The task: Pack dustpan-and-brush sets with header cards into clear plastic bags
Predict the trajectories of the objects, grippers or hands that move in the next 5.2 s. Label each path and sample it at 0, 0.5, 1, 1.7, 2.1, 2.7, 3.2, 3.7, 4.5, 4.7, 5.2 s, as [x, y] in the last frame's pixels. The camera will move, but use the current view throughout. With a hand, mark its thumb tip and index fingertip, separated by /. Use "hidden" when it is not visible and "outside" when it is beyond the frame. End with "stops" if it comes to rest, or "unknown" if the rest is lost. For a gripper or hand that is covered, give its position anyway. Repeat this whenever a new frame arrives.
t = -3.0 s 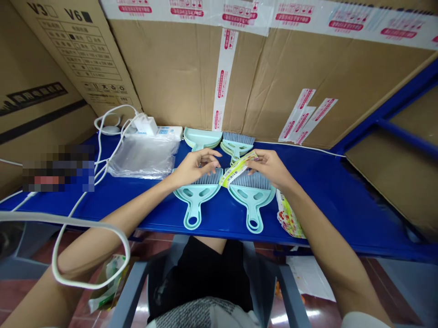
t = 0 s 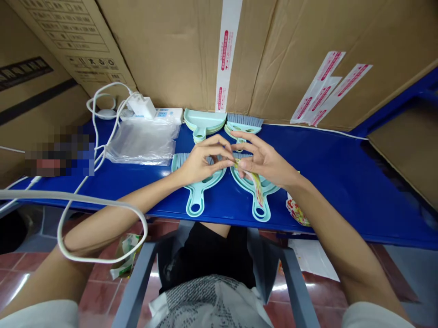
yellow printed header card: [253, 181] [234, 139] [238, 134] [233, 137] [227, 152] [199, 161] [198, 163] [199, 162] [201, 161] stops
left hand: [236, 161]/[233, 161] [219, 136]/[215, 134] [206, 121]/[209, 129] [215, 139]/[214, 121] [225, 155]/[234, 142] [202, 157]/[207, 155] [203, 164]/[205, 158] [195, 165]/[208, 158] [199, 152]/[203, 146] [171, 119]/[170, 117] [159, 132]/[128, 126]
right hand: [241, 159]/[230, 132] [247, 141]/[252, 141] [263, 129]/[255, 135] [253, 139]/[255, 128] [249, 147]/[246, 148] [270, 130]/[266, 132] [267, 136]/[262, 137] [264, 138]/[258, 140] [266, 138]/[259, 140] [273, 134]/[266, 135] [275, 136]/[267, 136]

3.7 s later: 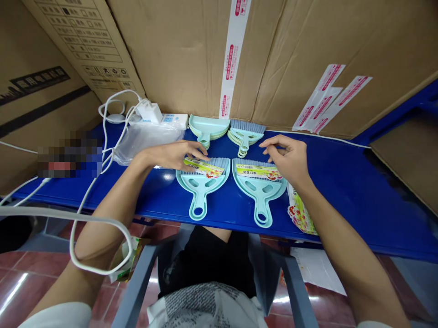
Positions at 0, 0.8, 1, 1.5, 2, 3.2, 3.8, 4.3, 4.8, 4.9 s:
mint dustpan-and-brush set: [260, 185] [260, 185] [260, 185] [260, 185] [260, 185] [260, 185] [269, 178] [279, 148] [253, 135] [254, 136]
yellow printed header card: [259, 171] [259, 171] [259, 171] [259, 171] [259, 171] [259, 171] [267, 165] [280, 137] [257, 129] [259, 131]
clear plastic bag: hidden hidden [155, 147] [155, 147] [160, 140] [167, 130] [171, 132] [186, 158] [208, 193] [206, 194]
left hand: [199, 170]/[212, 164] [203, 158]/[208, 153] [178, 126]/[177, 124] [165, 138]/[137, 131] [154, 134]/[148, 131] [168, 117]/[168, 109] [170, 110]/[172, 114] unknown
right hand: [267, 147]/[260, 149] [268, 147]/[261, 148] [275, 143]/[268, 143] [277, 145]/[269, 145] [269, 151]/[264, 150] [276, 174]/[275, 166] [293, 159]/[287, 155] [314, 138]/[309, 134] [289, 144]/[285, 139] [292, 142]/[286, 137]

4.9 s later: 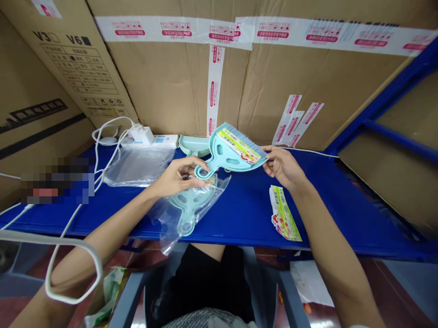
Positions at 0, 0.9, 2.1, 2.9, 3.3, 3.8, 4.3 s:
mint dustpan-and-brush set: [233, 152] [248, 152] [238, 152] [240, 154] [236, 155] [236, 154] [230, 158]
yellow printed header card: [240, 147] [263, 151] [253, 155] [255, 153] [249, 156] [250, 153] [244, 157]
clear plastic bag: [190, 206] [189, 196] [205, 164] [195, 155] [208, 157] [209, 152] [218, 157]
left hand: [207, 184]/[207, 171] [193, 177]/[204, 158] [207, 103]/[204, 97] [183, 132]/[185, 137] [192, 136]/[200, 141] [197, 142]/[200, 139] [199, 147]/[209, 147]
right hand: [266, 156]/[262, 151] [261, 156]/[256, 144] [250, 158]/[245, 148] [251, 159]/[249, 144] [245, 162]/[243, 147] [246, 158]/[246, 143] [241, 162]/[240, 148]

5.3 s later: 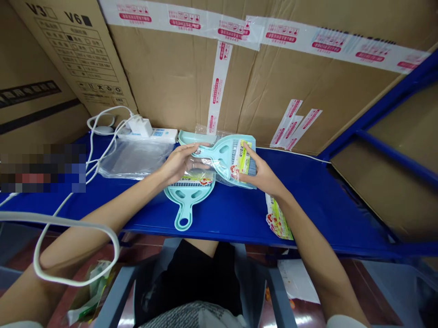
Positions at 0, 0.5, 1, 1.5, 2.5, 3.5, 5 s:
mint dustpan-and-brush set: [229, 159] [227, 159] [228, 161] [220, 155] [222, 159] [223, 156] [274, 145]
yellow printed header card: [241, 160] [239, 162] [239, 164] [234, 160] [235, 166] [233, 161] [286, 143]
clear plastic bag: [218, 158] [217, 159] [220, 161] [228, 161] [229, 164] [228, 160] [273, 147]
left hand: [201, 145]/[210, 146] [200, 145]/[209, 146] [200, 148]/[208, 149] [190, 139]/[198, 141] stops
right hand: [234, 176]/[242, 139] [242, 165]/[252, 133] [244, 159]/[239, 149] [248, 155]/[249, 147] [242, 161]/[248, 156] [242, 159]/[242, 148] [282, 133]/[278, 131]

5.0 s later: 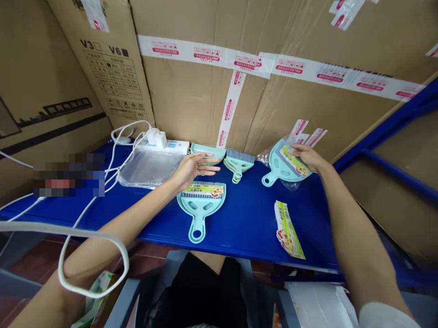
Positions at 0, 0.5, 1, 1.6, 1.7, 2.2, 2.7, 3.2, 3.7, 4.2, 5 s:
mint dustpan-and-brush set: [286, 164] [274, 170] [274, 174] stops
mint dustpan-and-brush set: [201, 204] [201, 204] [201, 204] [201, 204] [201, 204] [201, 204] [212, 200] [213, 196] [219, 197] [218, 194] [219, 191]
yellow printed header card: [295, 161] [274, 164] [274, 167] stops
yellow printed header card: [203, 190] [203, 190] [203, 190] [203, 190] [203, 190] [203, 190] [217, 188] [220, 186] [222, 184] [219, 186] [228, 184]
clear plastic bag: [285, 166] [273, 168] [275, 175] stops
left hand: [207, 155]/[213, 156] [205, 155]/[210, 156] [205, 154]/[210, 156] [199, 148]/[202, 151] [198, 149]/[202, 152] [207, 163]/[208, 165] [208, 159]/[210, 161] [208, 160]/[210, 162] [200, 149]/[202, 152] [206, 155]/[207, 156] [222, 179]/[223, 172]
right hand: [289, 150]/[285, 148] [266, 161]/[265, 161] [274, 182]/[269, 176] [260, 168]/[256, 166] [247, 173]/[243, 174] [232, 199]/[224, 193] [236, 198]/[233, 201] [239, 196]/[236, 199] [246, 194]/[237, 198] [251, 196]/[240, 202] [250, 185]/[244, 175]

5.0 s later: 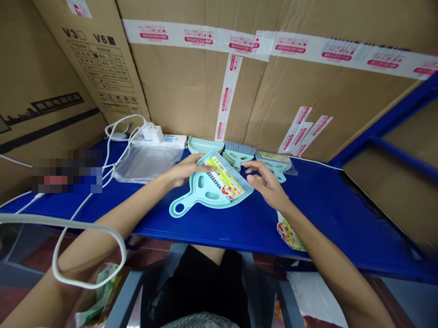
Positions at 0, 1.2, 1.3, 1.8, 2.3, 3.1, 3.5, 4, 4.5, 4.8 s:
mint dustpan-and-brush set: [214, 185] [233, 168] [234, 167] [245, 159] [255, 153] [251, 163] [254, 194] [223, 189] [240, 161] [234, 167]
yellow printed header card: [224, 178] [248, 170] [248, 170] [258, 163] [267, 159] [266, 166] [265, 188] [236, 188] [252, 167] [248, 173]
clear plastic bag: [146, 164] [146, 164] [146, 164] [146, 164] [162, 177] [198, 208] [206, 231] [200, 209] [207, 160] [215, 166]
left hand: [219, 173]/[219, 166] [207, 162]/[212, 159] [206, 162]/[212, 158] [189, 142]/[187, 145] unknown
right hand: [247, 178]/[241, 168] [247, 180]/[244, 159] [247, 181]/[244, 159] [253, 171]/[254, 151] [259, 164]/[263, 144] [265, 178]/[260, 153] [266, 196]/[251, 180] [236, 198]/[226, 178] [248, 177]/[248, 154] [244, 181]/[243, 158]

